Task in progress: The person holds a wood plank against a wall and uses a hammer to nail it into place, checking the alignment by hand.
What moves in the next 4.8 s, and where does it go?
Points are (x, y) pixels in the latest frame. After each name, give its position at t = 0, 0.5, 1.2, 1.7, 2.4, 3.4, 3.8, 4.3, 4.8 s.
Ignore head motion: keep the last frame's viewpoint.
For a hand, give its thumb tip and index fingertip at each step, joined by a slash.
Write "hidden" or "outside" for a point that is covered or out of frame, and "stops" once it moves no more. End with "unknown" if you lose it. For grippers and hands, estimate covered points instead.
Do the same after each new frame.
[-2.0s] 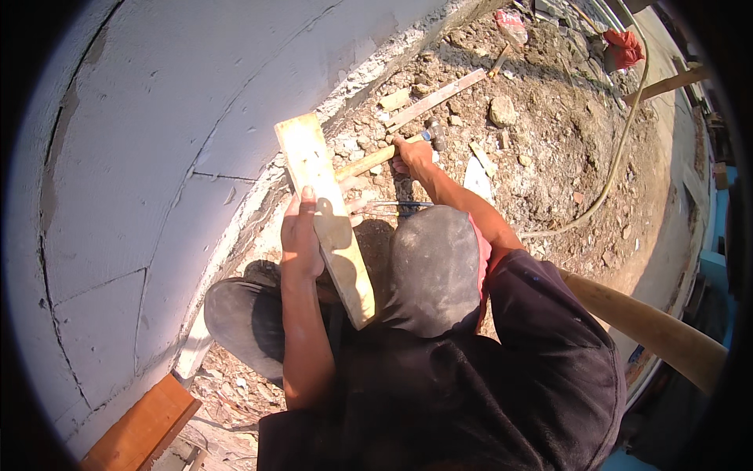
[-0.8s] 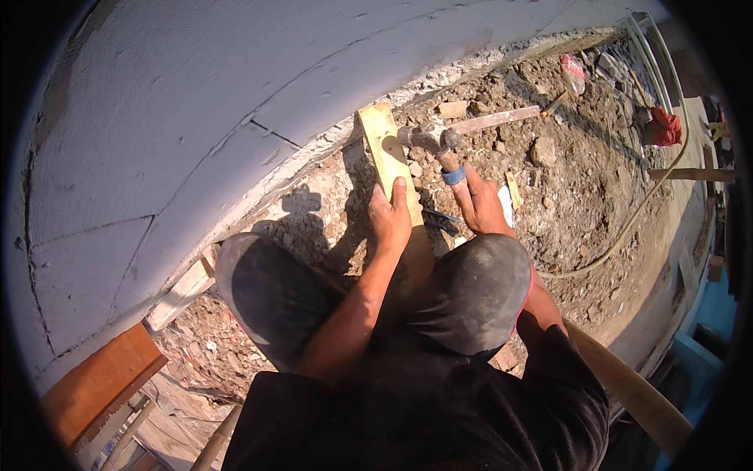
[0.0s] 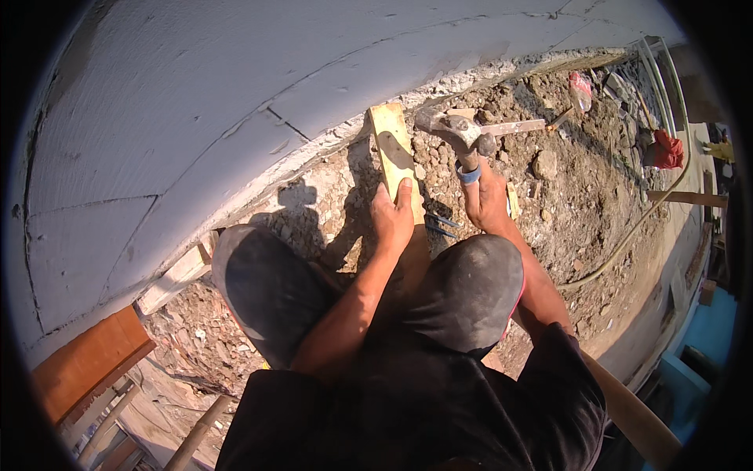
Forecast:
short wood plank: (401, 186) (394, 185) (404, 193) (391, 210) (392, 203) (413, 211) (432, 207) (360, 181) (356, 190)
metal pincers with blue handles: (439, 224) (439, 224) hidden hidden hidden hidden hidden hidden (446, 200)
left hand: (405, 179)/(404, 183) (400, 178)/(398, 181) (399, 190)/(396, 168) (348, 214)/(383, 161) (363, 222)/(385, 172) (431, 222)/(418, 180) (442, 222)/(432, 179) (377, 177)/(363, 163) (277, 145)/(342, 138)
right hand: (457, 170)/(461, 164) (468, 178)/(477, 181) (434, 169)/(436, 176) (410, 196)/(423, 198) (410, 215)/(426, 213) (417, 205)/(410, 192) (412, 220)/(414, 201) (414, 226)/(420, 207) (435, 214)/(436, 208)

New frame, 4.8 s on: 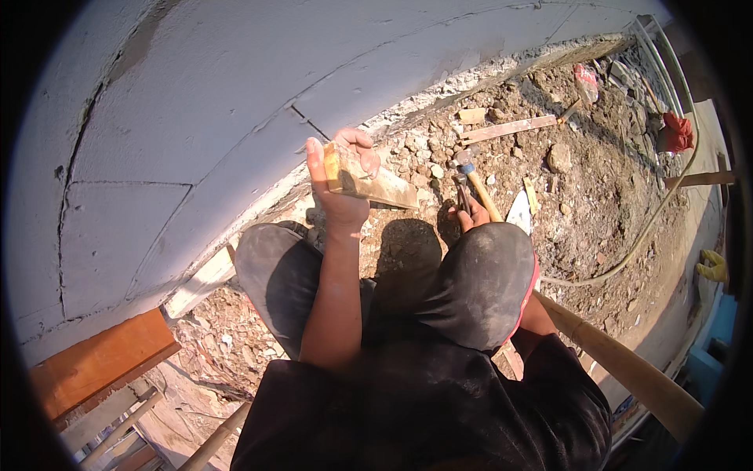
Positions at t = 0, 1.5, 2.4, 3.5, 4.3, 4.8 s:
short wood plank: (374, 183) (396, 163) (358, 163) (369, 197) (387, 211) (389, 127)
metal pincers with blue handles: (464, 199) (426, 174) (476, 212) (501, 192) stops
left hand: (300, 145)/(358, 137) (370, 118)/(393, 113) (304, 130)/(333, 114) (348, 133)/(370, 136) (382, 136)/(379, 135) (276, 115)/(271, 91)
right hand: (454, 213)/(454, 207) (440, 194)/(437, 183) (482, 216)/(477, 219) (465, 198)/(468, 196) (444, 192)/(450, 188) (493, 186)/(481, 187)

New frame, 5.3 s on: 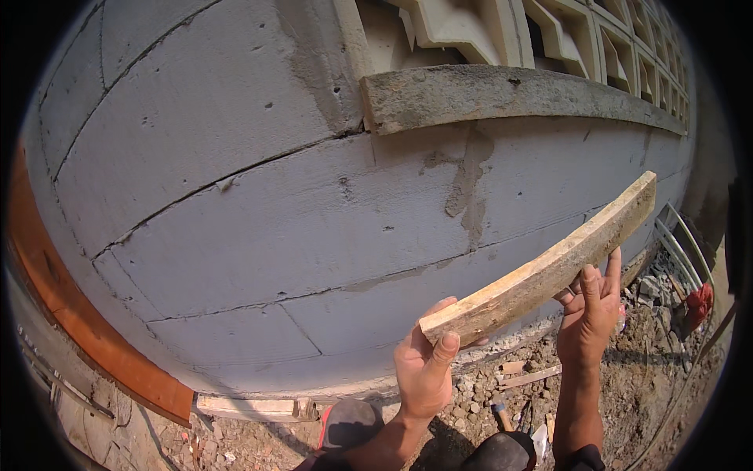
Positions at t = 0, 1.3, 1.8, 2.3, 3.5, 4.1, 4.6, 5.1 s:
short wood plank: (551, 268) outside outside outside outside outside outside outside
right hand: (593, 264)/(603, 239) outside outside (388, 14)/outside (408, 6)/outside outside outside outside

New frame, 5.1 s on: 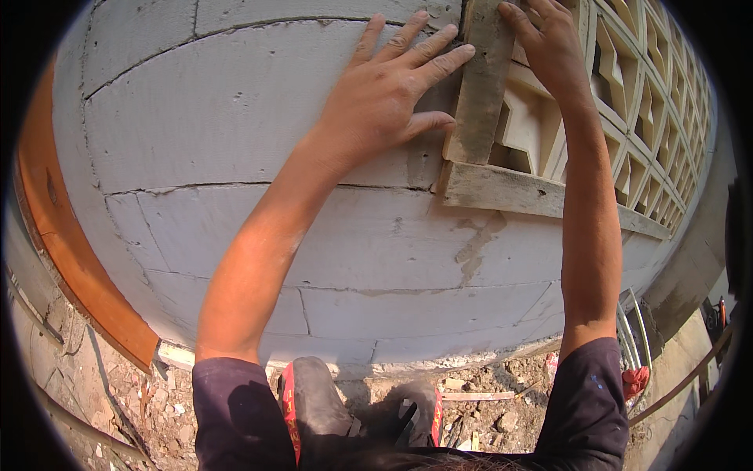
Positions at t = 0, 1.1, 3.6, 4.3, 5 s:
short wood plank: (485, 53) (480, 50) hidden (465, 56) (488, 76)
small metal nail: hidden hidden hidden (563, 236) (511, 102)
left hand: (452, 121)/(473, 49) (477, 101)/(495, 33) unknown
right hand: (511, 9)/outside (497, 7)/outside (412, 433)/(415, 431) (570, 250)/(567, 239) (516, 115)/(514, 108)

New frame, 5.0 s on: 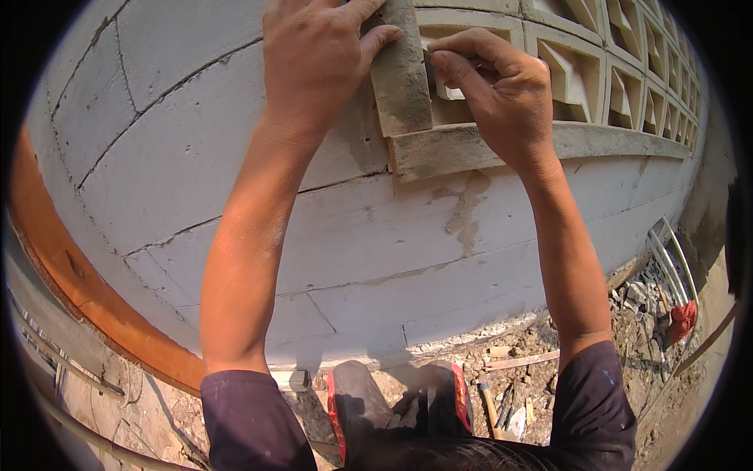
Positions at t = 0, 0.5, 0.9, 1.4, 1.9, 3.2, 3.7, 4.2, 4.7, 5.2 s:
short wood plank: (394, 35) (391, 43) (396, 36) (388, 50) (380, 24) hidden (387, 73) (394, 37) (390, 41) (385, 11)
ball-peen hammer with blue band: (489, 407) (489, 407) (489, 407) (489, 407) (489, 407) (484, 409) (493, 386) (492, 262) (468, 232) (456, 204)
small metal nail: (427, 52) (399, 124) (405, 121) (403, 119) (394, 129) hidden (382, 125) (401, 126) (400, 124) hidden
left hand: (387, 29)/outside (393, 36)/(403, 18) (393, 88)/(389, 82) (399, 110)/(388, 108) (387, 127)/(390, 130) unknown
right hand: (438, 63)/(435, 56) (417, 126)/(415, 118) (421, 129)/(418, 122) (421, 127)/(420, 118) (556, 285)/(557, 277) (487, 404)/(494, 402) (490, 395)/(491, 395) (479, 273)/(477, 256) (461, 244)/(460, 241) (452, 212)/(453, 211)

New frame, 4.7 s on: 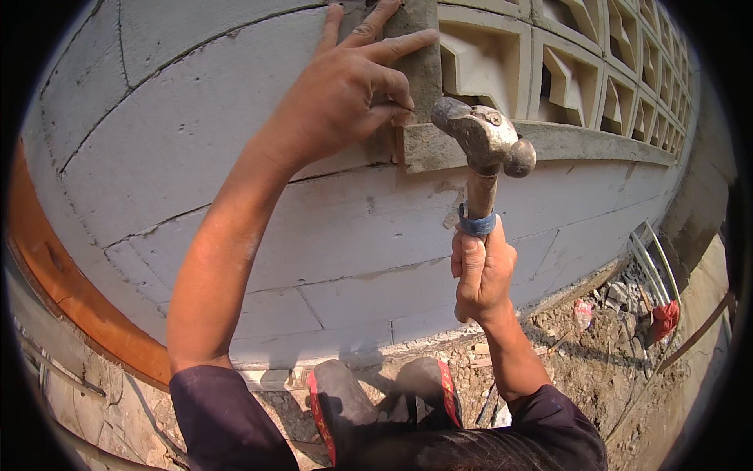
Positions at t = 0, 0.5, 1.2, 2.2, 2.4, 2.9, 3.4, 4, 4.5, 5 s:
short wood plank: (412, 29) (409, 1) outside (417, 33) stops
ball-peen hammer with blue band: (476, 224) (468, 196) (478, 200) (497, 249) (486, 216) (505, 265) (455, 203) (458, 208) (484, 237) (470, 228)
left hand: (407, 109)/(393, 109) (387, 92)/(398, 80) (437, 3)/outside outside outside outside outside outside outside outside
right hand: (465, 237)/(463, 234) (456, 205)/(456, 205) (464, 204)/(464, 205) (481, 245)/(475, 230) (479, 229)/(474, 221) (493, 262)/(479, 245) (466, 223)/(467, 219) (468, 218)/(468, 210) (471, 220)/(474, 217) (464, 219)/(468, 216)

